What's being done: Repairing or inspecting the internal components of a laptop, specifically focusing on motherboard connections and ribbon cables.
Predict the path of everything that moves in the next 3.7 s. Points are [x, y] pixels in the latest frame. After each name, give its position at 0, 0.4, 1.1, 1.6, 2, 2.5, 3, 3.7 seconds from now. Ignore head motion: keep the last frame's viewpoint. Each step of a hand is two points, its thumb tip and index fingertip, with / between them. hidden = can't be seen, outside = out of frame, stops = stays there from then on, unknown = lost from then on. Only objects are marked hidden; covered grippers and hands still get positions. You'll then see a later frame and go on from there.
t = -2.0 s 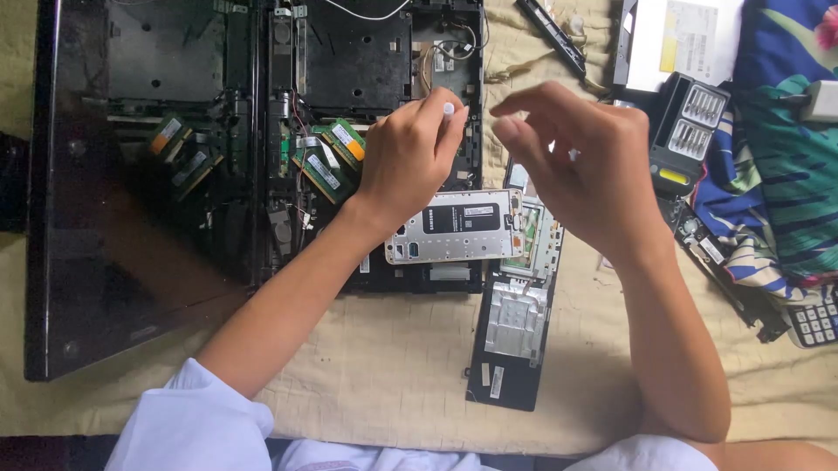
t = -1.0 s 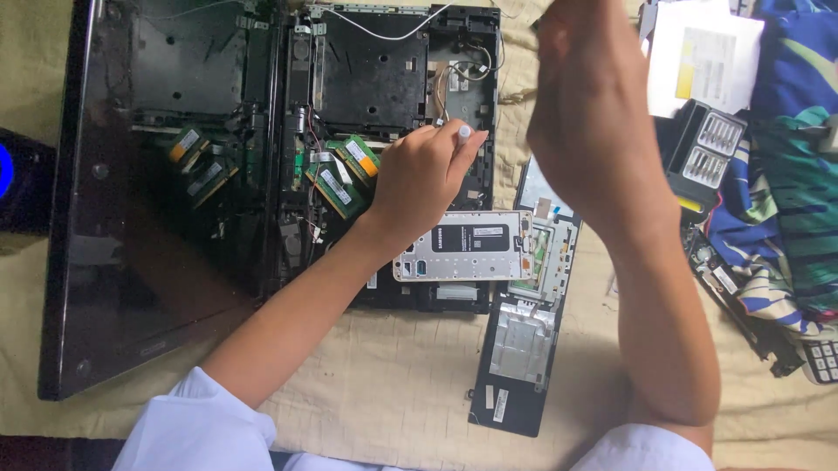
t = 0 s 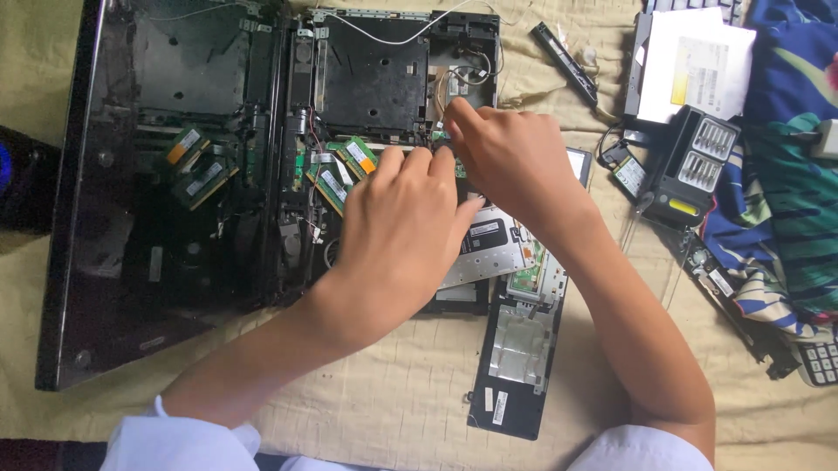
silver Samsung phone frame: [482, 247] [449, 244] stops
left hand: [475, 203]/[444, 172] [497, 363]/[502, 331] outside [415, 466]/outside [409, 443]/[457, 436] [417, 437]/[407, 451] [408, 428]/[341, 444] [442, 446]/[412, 454]
right hand: [456, 128]/[466, 126] [455, 133]/[445, 122] [435, 134]/[443, 116] [444, 131]/[450, 120] [453, 138]/[442, 117] [470, 123]/[466, 95] [481, 127]/[482, 108] [477, 125]/[471, 119]

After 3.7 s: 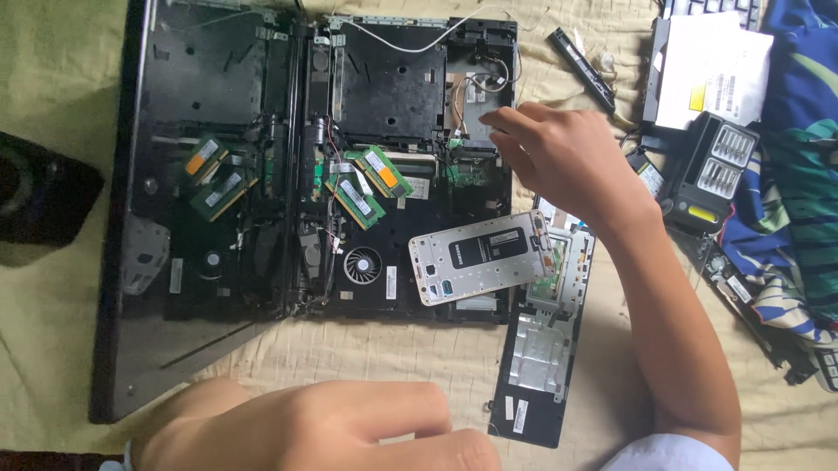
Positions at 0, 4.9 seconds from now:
left hand: outside outside/[640, 459]
right hand: [497, 136]/[492, 129] [658, 115]/[663, 140]

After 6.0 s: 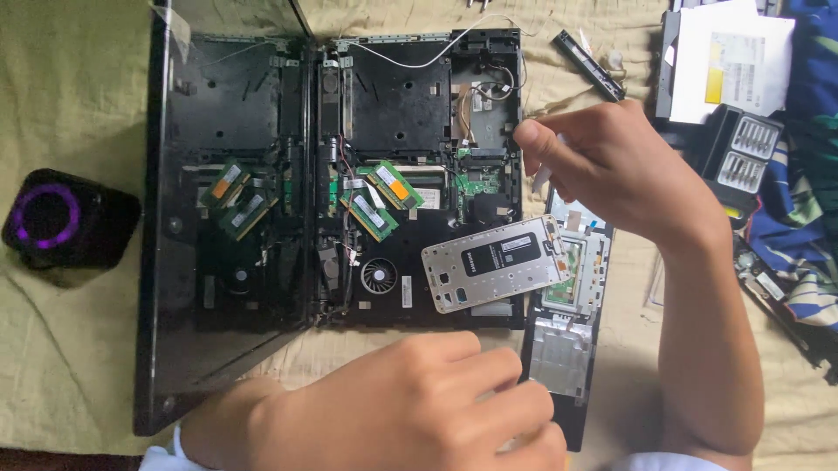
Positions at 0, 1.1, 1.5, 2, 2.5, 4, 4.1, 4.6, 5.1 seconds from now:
small silver screwdriver: [545, 170] [512, 139] [487, 144] [504, 136] [512, 136] [549, 124] [551, 120] hidden hidden
left hand: [554, 431]/[507, 441] [511, 416]/[521, 421] [510, 429]/[507, 434] [515, 433]/[506, 437] [500, 411]/[509, 425] [474, 384]/[482, 412] [473, 383]/[482, 410] [477, 382]/[485, 406] [480, 398]/[487, 419]
right hand: [520, 128]/[540, 186] [495, 149]/[510, 147] [503, 150]/[500, 139] [501, 140]/[494, 128] [515, 148]/[507, 138] [520, 130]/[521, 110] [524, 127]/[526, 109] [509, 139]/[524, 112] [508, 138]/[520, 112]

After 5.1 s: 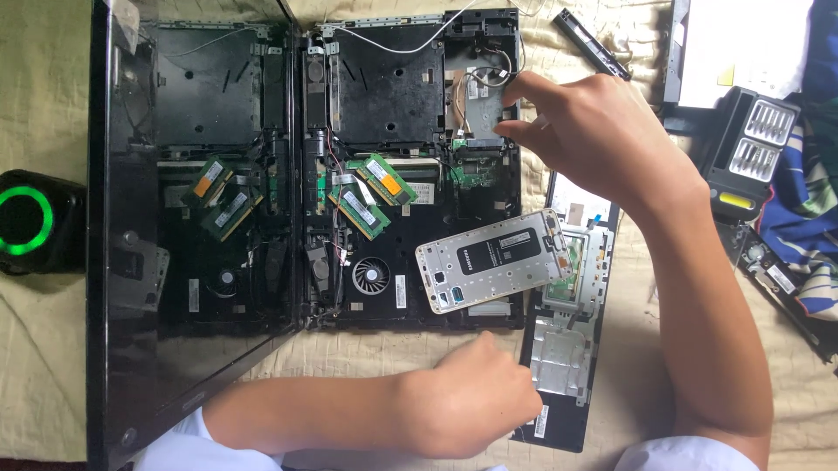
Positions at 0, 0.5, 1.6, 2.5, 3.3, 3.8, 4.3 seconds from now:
left hand: [478, 402]/[485, 424] [476, 421]/[478, 439] outside outside [486, 457]/[515, 462] [558, 460]/[562, 469] [563, 445]/[587, 468]
right hand: [505, 131]/[518, 103] [513, 132]/[509, 106] [515, 138]/[512, 104] [514, 141]/[508, 108] [512, 146]/[513, 117] [502, 142]/[515, 127] [509, 138]/[500, 120]

